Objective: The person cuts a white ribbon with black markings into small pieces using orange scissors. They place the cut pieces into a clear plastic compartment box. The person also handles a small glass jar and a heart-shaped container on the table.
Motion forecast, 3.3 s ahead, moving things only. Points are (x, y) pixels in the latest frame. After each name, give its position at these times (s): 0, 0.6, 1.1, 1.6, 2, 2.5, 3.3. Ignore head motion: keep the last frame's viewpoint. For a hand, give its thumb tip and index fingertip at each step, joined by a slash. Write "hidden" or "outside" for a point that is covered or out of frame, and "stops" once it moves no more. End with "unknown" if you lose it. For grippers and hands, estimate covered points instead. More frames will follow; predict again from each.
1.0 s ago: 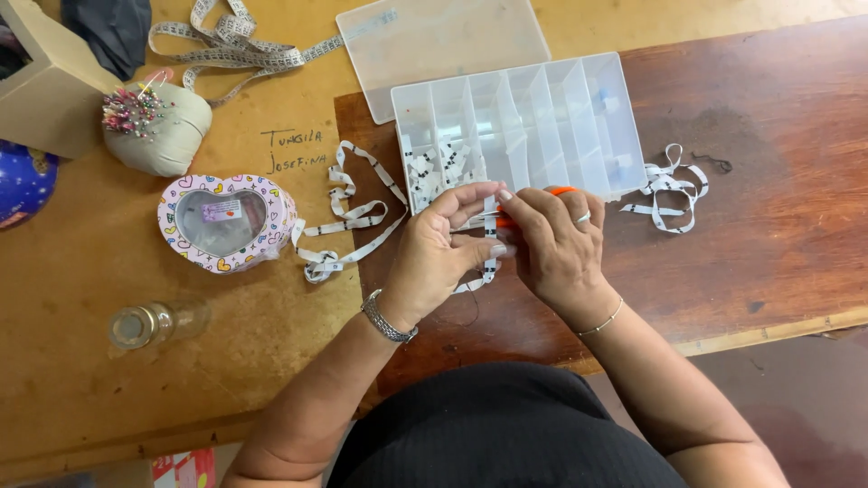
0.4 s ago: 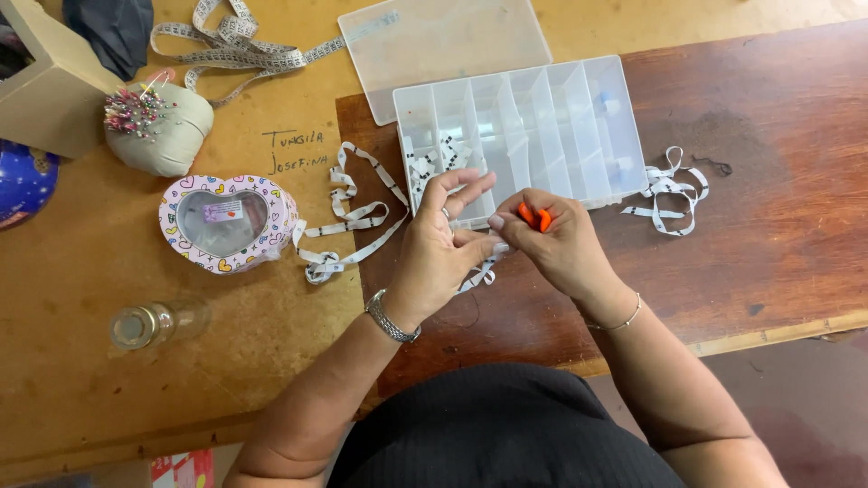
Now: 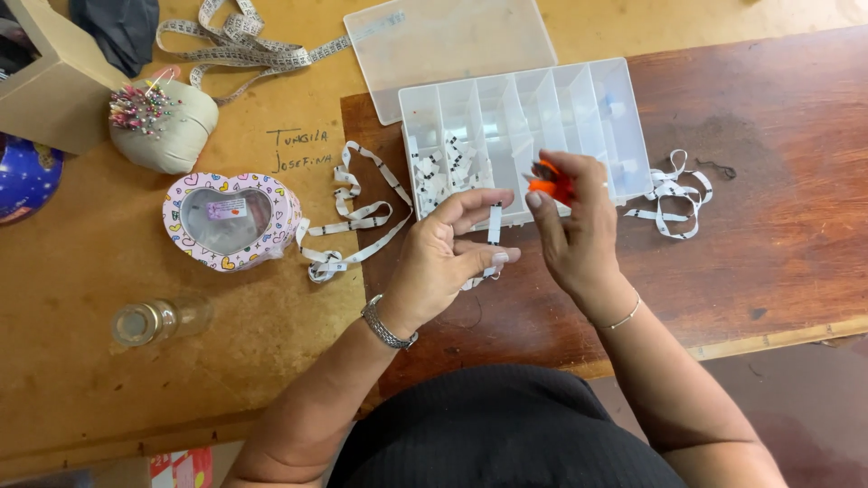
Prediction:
orange scissors: (551, 184) (527, 201) (536, 188) (531, 205) (520, 207) (541, 209) (526, 209)
left hand: (509, 255)/(501, 194) (505, 242)/(485, 168) (504, 246)/(488, 199) (508, 242)/(492, 183) (505, 241)/(489, 178) (506, 244)/(458, 144) (506, 248)/(490, 183)
right hand: (531, 192)/(544, 152) (506, 212)/(512, 183) (494, 189)/(497, 197) (508, 220)/(513, 185) (501, 219)/(505, 192) (505, 211)/(512, 200) (506, 220)/(511, 186)

